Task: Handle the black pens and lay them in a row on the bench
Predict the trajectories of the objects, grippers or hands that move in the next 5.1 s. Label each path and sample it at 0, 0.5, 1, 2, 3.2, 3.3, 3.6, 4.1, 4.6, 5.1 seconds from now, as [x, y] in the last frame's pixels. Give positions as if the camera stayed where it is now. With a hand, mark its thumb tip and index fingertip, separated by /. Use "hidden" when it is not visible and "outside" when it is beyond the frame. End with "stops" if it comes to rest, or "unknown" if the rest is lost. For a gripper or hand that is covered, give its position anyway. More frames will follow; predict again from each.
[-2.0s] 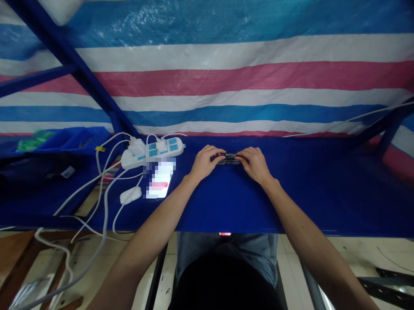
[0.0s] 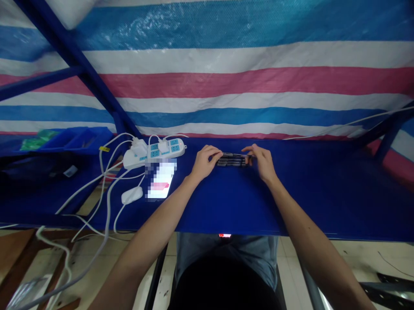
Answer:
left hand: [223, 153]/[223, 154] [223, 154]/[224, 155] [219, 151]/[221, 149] [232, 165]/[230, 151] [226, 161]/[228, 156] [226, 159]/[228, 157] [226, 158]/[226, 157] stops
right hand: [252, 146]/[242, 154] [257, 142]/[248, 153] [246, 149]/[244, 149] [245, 149]/[240, 147] [235, 165]/[235, 166] [237, 161]/[236, 162] [239, 159]/[232, 158] [235, 160]/[230, 160] [236, 159]/[230, 158] [237, 159]/[232, 157]

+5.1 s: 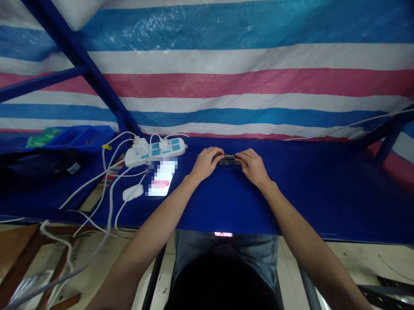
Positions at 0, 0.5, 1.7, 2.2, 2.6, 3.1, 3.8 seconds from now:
left hand: [223, 155]/[224, 155] [225, 157]/[225, 155] [219, 150]/[218, 158] [225, 154]/[219, 165] [227, 159]/[227, 154] stops

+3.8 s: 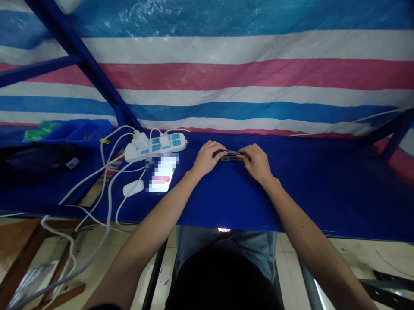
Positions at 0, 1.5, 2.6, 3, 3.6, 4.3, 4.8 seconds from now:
left hand: [227, 152]/[227, 152] [224, 149]/[225, 148] [219, 148]/[220, 149] [227, 144]/[229, 140] [229, 162]/[234, 153] [229, 162]/[234, 153] [229, 154]/[229, 151]
right hand: [238, 154]/[237, 154] [261, 137]/[253, 147] [241, 149]/[238, 148] [245, 143]/[241, 143] [234, 160]/[236, 150] [234, 163]/[235, 162] [241, 154]/[235, 153]

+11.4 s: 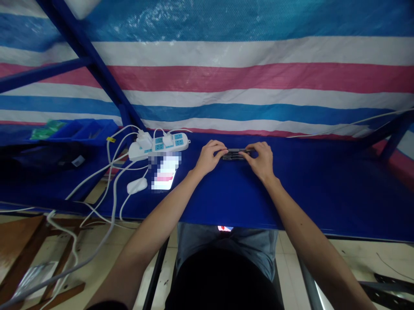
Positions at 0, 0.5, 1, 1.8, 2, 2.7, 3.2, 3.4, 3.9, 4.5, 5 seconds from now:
left hand: [228, 150]/[228, 151] [226, 149]/[227, 147] [227, 151]/[228, 149] [227, 152]/[225, 145] [231, 159]/[229, 145] [236, 148]/[234, 140] [229, 162]/[229, 159] [230, 163]/[229, 160] [230, 151]/[229, 151] [229, 151]/[229, 156] [228, 149]/[228, 148]
right hand: [241, 151]/[246, 151] [268, 134]/[247, 147] [266, 136]/[252, 148] [245, 148]/[239, 146] [237, 157]/[237, 147] [238, 147]/[239, 140] [235, 163]/[238, 162] [235, 162]/[236, 163] [236, 155]/[233, 154] [237, 155]/[234, 156] [240, 154]/[237, 152]

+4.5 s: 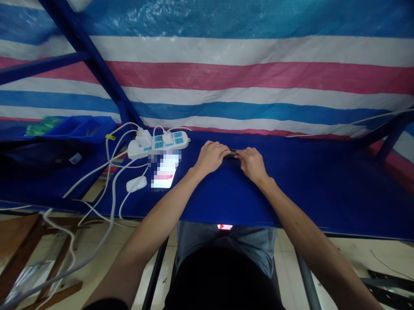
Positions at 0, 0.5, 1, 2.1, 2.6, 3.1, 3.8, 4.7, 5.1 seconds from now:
left hand: [229, 150]/[229, 155] [228, 148]/[228, 146] [226, 146]/[225, 152] [225, 146]/[225, 151] [227, 147]/[227, 150] [224, 144]/[222, 153] [228, 147]/[224, 155] [227, 147]/[227, 154] [227, 149]/[228, 151]

